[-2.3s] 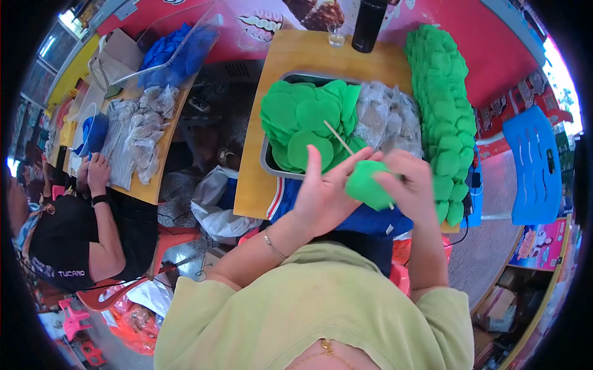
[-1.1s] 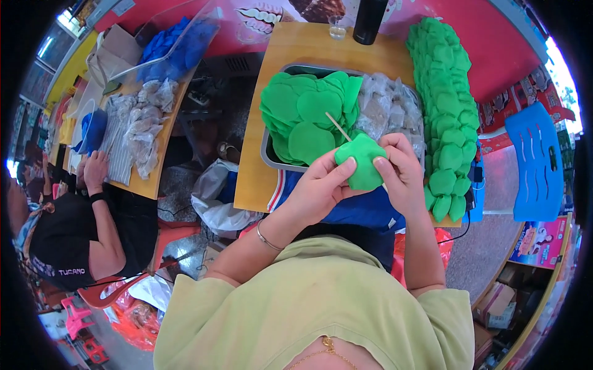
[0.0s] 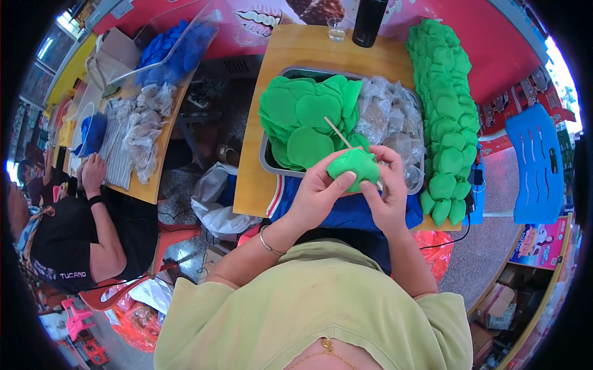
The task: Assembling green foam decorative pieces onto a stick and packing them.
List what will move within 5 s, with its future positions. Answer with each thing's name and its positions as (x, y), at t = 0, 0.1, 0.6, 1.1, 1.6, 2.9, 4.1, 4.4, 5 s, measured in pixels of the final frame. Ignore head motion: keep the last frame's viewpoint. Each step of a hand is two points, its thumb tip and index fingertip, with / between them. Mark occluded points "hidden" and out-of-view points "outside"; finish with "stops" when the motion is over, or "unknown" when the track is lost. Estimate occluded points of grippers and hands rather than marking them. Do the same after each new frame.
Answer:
green fabric piece: (354, 169) (353, 172) (350, 171) (346, 176) (341, 176) (355, 170) (470, 81) (467, 72) (462, 73)
left hand: (354, 170)/(361, 150) (357, 174)/(363, 153) (350, 170)/(354, 154) (350, 171)/(352, 161) (342, 166)/(346, 159) (334, 147)/(369, 146) (335, 159)/(340, 152) (323, 153)/(327, 150) (321, 151)/(325, 150)
right hand: (363, 181)/(366, 162) (360, 185)/(361, 163) (363, 185)/(367, 167) (357, 190)/(366, 177) (358, 183)/(369, 180) (370, 155)/(375, 152) (482, 79)/(482, 80) (474, 65)/(476, 65) (470, 60)/(472, 57)

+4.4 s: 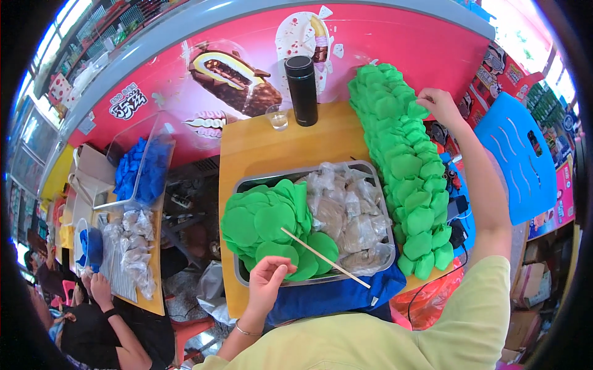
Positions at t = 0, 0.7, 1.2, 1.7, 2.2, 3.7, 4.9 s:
blue cloth with striped trim: (332, 296) (332, 296) (332, 296) (328, 288) (318, 291) (324, 293) (321, 298)
left hand: (287, 264)/(291, 260) (286, 262)/(289, 259) (288, 277)/(290, 272) (305, 313)/(304, 308) (306, 308)/(303, 306) (294, 326)/(291, 318) (254, 314)/(268, 309)
right hand: (422, 99)/(424, 97) (416, 95)/(418, 90) (378, 262)/(378, 260) (344, 315)/(345, 308) (331, 309)/(336, 305) (362, 313)/(360, 308) (392, 298)/(391, 294)

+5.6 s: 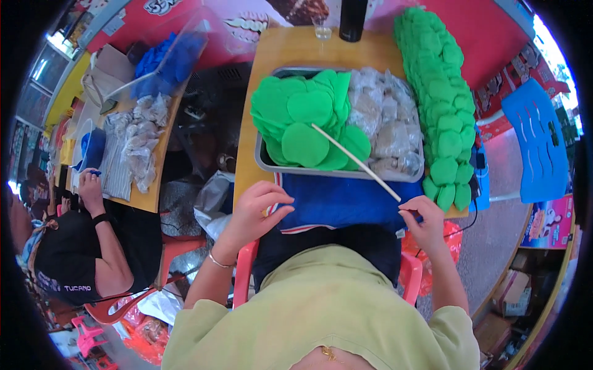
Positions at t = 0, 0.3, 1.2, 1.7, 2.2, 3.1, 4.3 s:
green fabric piece: (305, 145) (305, 145) (315, 154) (321, 152) (320, 136) (319, 128) (322, 135)
wooden stick: (358, 162) (358, 162) (368, 158) (396, 159) stops
left hand: (291, 209)/(292, 197) (295, 149)/(292, 126) (306, 136)/(307, 132) (304, 138)/(294, 132) (329, 147)/(319, 140) (323, 139)/(313, 130) (329, 145)/(322, 146)
right hand: (404, 212)/(405, 207) (385, 191)/(390, 178) (385, 161)/(386, 147) (344, 147)/(341, 143) (330, 148)/(341, 148) (337, 148)/(339, 139) (336, 139)/(340, 135)

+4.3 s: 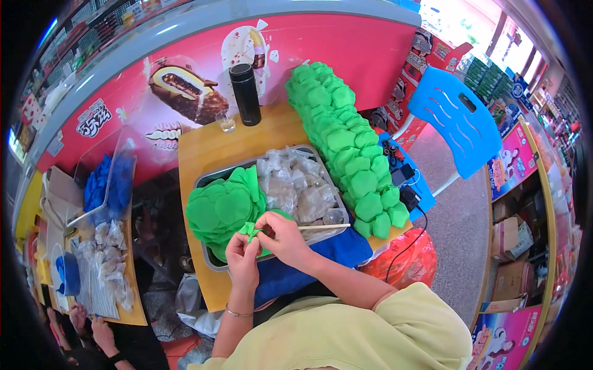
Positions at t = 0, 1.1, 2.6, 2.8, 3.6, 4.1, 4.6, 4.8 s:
green fabric piece: (250, 231) (250, 231) (257, 230) (261, 233) (259, 234) (258, 235) stops
left hand: (259, 237)/(254, 240) (264, 240)/(261, 236) (259, 235)/(257, 233) (257, 233)/(254, 230) (257, 233)/(256, 230) (257, 234)/(254, 229) (252, 239)/(245, 227) (254, 241)/(246, 230)

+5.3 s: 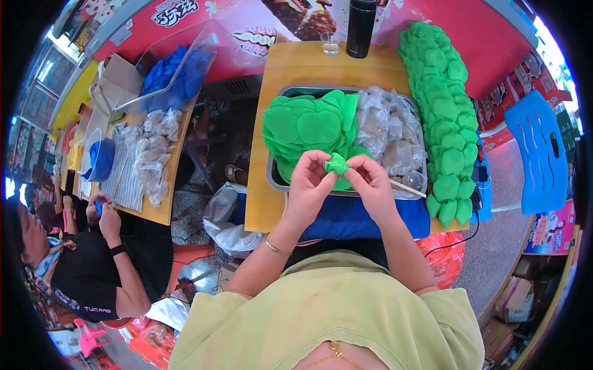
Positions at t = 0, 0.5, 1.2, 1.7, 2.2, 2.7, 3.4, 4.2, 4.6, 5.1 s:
green fabric piece: (336, 166) (336, 165) (330, 164) (327, 161) (326, 169) (317, 181) (321, 162) (302, 170) (309, 169) (301, 171)
left hand: (338, 169)/(331, 156) (342, 170)/(338, 161) (327, 168)/(314, 145) (327, 170)/(320, 155) (318, 174)/(319, 170) (308, 166)/(311, 170) (306, 158)/(310, 158) (290, 159)/(291, 158) (299, 164)/(299, 160) (306, 172)/(301, 166)
right hand: (348, 169)/(347, 167) (341, 172)/(346, 168) (343, 162)/(345, 161) (338, 157)/(338, 158) (334, 163)/(336, 159) (324, 176)/(322, 175) (335, 153)/(323, 148) (320, 165)/(315, 161) (320, 160)/(317, 156) (316, 166)/(318, 161)

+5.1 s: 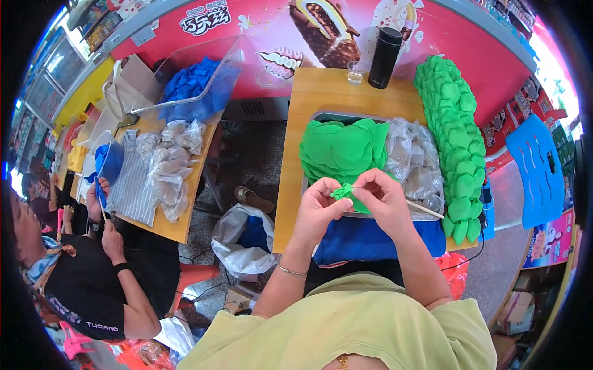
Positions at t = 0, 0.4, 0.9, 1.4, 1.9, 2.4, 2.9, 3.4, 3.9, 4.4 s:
green fabric piece: (344, 192) (342, 200) (348, 197) (353, 197) (351, 200) (350, 204) (351, 190) (339, 191) stops
left hand: (349, 194)/(344, 188) (337, 192)/(341, 187) (353, 202)/(351, 198) (347, 201)/(353, 190) (344, 199)/(350, 195) (336, 197)/(339, 197) (355, 207)/(350, 190) (335, 188)/(336, 187) (340, 189)/(340, 185) (335, 192)/(342, 180)
right hand: (358, 189)/(360, 183) (355, 190)/(358, 189) (357, 187)/(360, 187) (359, 180)/(363, 181) (361, 186)/(364, 186) (361, 188)/(361, 191) (361, 169)/(360, 175) (354, 179)/(351, 183) (354, 181)/(355, 182) (350, 173)/(350, 174)

